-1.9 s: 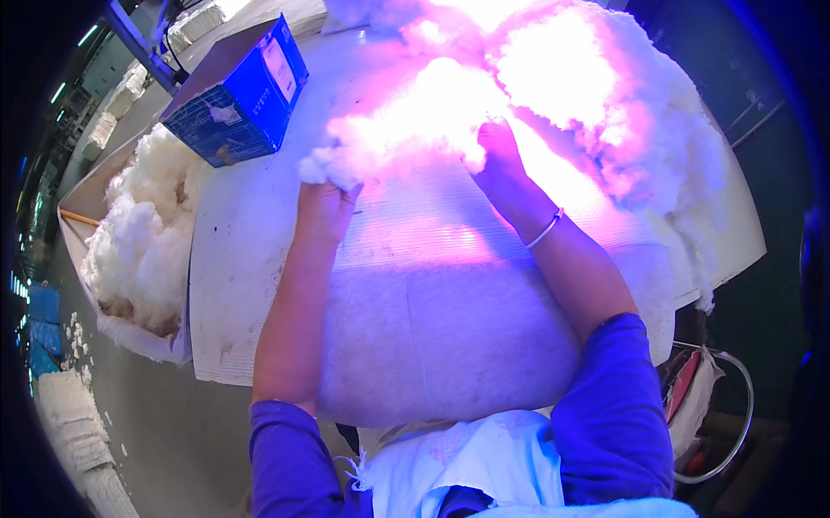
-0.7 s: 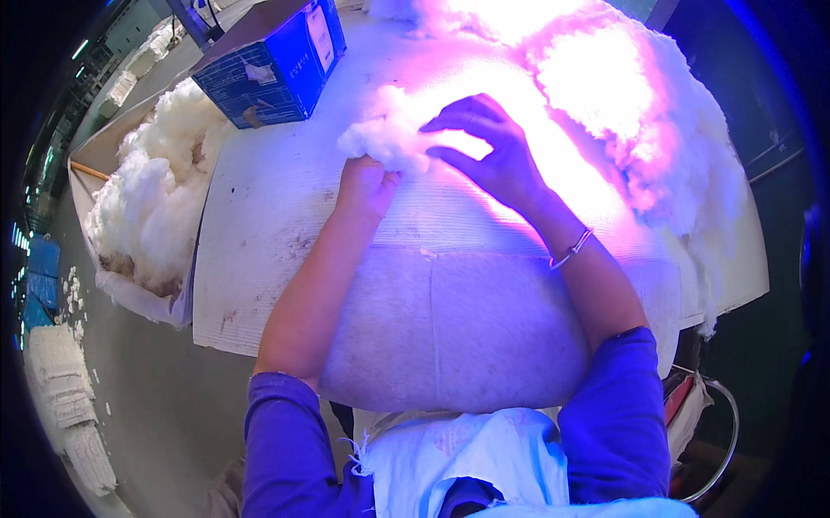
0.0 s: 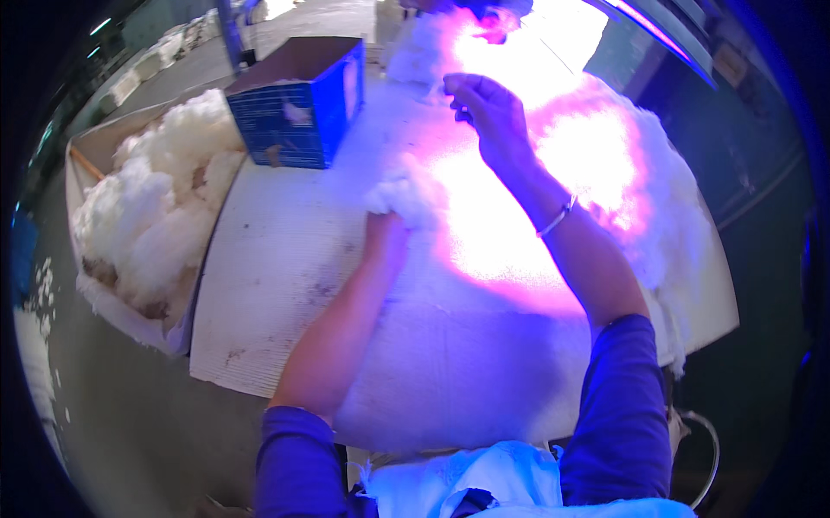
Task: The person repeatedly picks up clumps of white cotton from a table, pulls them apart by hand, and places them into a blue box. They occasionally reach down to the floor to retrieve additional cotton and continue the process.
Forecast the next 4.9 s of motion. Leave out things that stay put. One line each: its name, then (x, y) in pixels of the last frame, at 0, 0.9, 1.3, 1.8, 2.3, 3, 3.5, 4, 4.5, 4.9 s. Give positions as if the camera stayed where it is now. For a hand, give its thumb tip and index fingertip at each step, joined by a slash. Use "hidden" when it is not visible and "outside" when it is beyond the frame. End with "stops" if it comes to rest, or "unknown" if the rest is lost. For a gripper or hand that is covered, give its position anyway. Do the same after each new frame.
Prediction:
white cotton clump: (405, 194) (337, 161) hidden hidden hidden hidden hidden hidden hidden hidden
small white cotton tuft: hidden hidden hidden hidden hidden (167, 197) (187, 190) (210, 193) (221, 184) (220, 195)
left hand: (404, 191)/(410, 189) (315, 166)/(313, 159) (190, 230)/(200, 224) (409, 174)/(420, 173) (243, 144)/(244, 139) (162, 206)/(154, 197) (177, 188)/(170, 196) (194, 195)/(199, 205) (207, 190)/(214, 196) (208, 195)/(212, 202)
right hand: (449, 85)/(443, 79) (429, 148)/(423, 139) (423, 199)/(416, 194) (434, 182)/(424, 178) (431, 194)/(422, 193) (433, 196)/(427, 195) (361, 205)/(356, 206) (217, 197)/(213, 189) (222, 192)/(221, 188) (230, 163)/(225, 167)

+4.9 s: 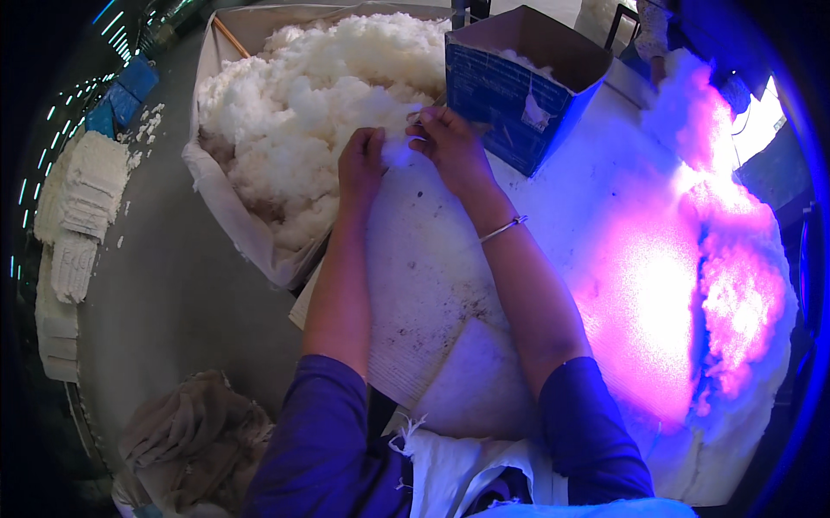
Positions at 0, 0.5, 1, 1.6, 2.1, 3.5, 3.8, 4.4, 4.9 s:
large white cotton pile: (742, 304) (742, 304) (742, 304) (742, 304) (742, 304) (742, 304) (742, 304) (742, 304) (739, 323)
left hand: (381, 132)/(381, 139) (366, 131)/(366, 138) (387, 132)/(389, 136) (379, 136)/(374, 135) (294, 149)/(273, 146) (345, 210)/(348, 201) (342, 198)/(345, 192) (553, 346)/(565, 320) (538, 324)/(566, 316)
right hand: (425, 114)/(417, 115) (531, 62)/(536, 46) (409, 138)/(409, 126) (511, 70)/(524, 54) (520, 59)/(534, 31) (513, 57)/(508, 49) (503, 56)/(501, 50) (483, 216)/(486, 191) (734, 345)/(765, 340)

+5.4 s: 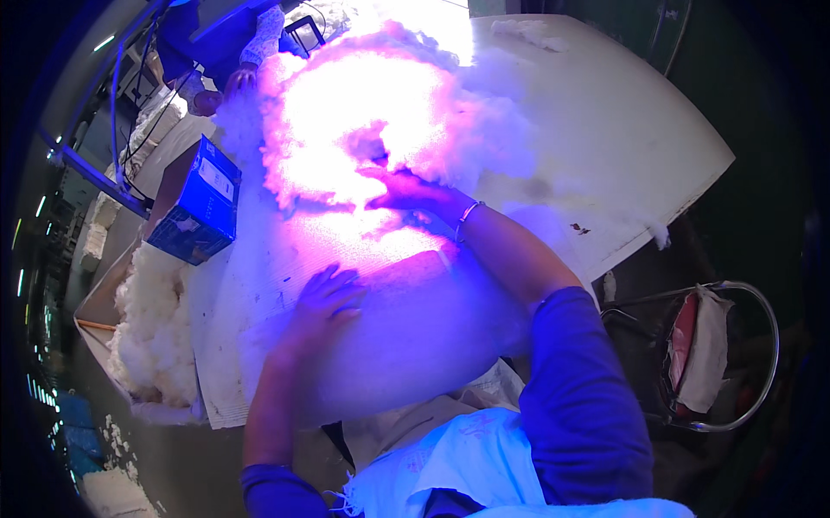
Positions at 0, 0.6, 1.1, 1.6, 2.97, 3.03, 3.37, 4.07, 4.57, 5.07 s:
large white cotton pile: (383, 123) (365, 134) (346, 130) (425, 141) stops
bunch of white cotton scraps: hidden hidden (589, 366) (589, 366) (551, 352) (563, 326) (603, 281) (546, 322) (483, 309) (562, 298)
left hand: (356, 314)/(362, 286) (382, 208)/(377, 185) (330, 209)/(323, 200) (337, 216)/(305, 181) (501, 355)/(508, 340) (500, 355)/(506, 340) (504, 355)/(509, 340) (502, 357)/(507, 342) (512, 334)/(518, 344) (550, 325)/(553, 339)
right hand: (371, 206)/(363, 174) (485, 121)/(476, 109) (347, 189)/(341, 174) (652, 233)/(646, 214) (545, 362)/(545, 365) (549, 336)/(552, 335) (591, 286)/(593, 289) (530, 337)/(541, 330) (479, 318)/(476, 316) (553, 309)/(545, 302)

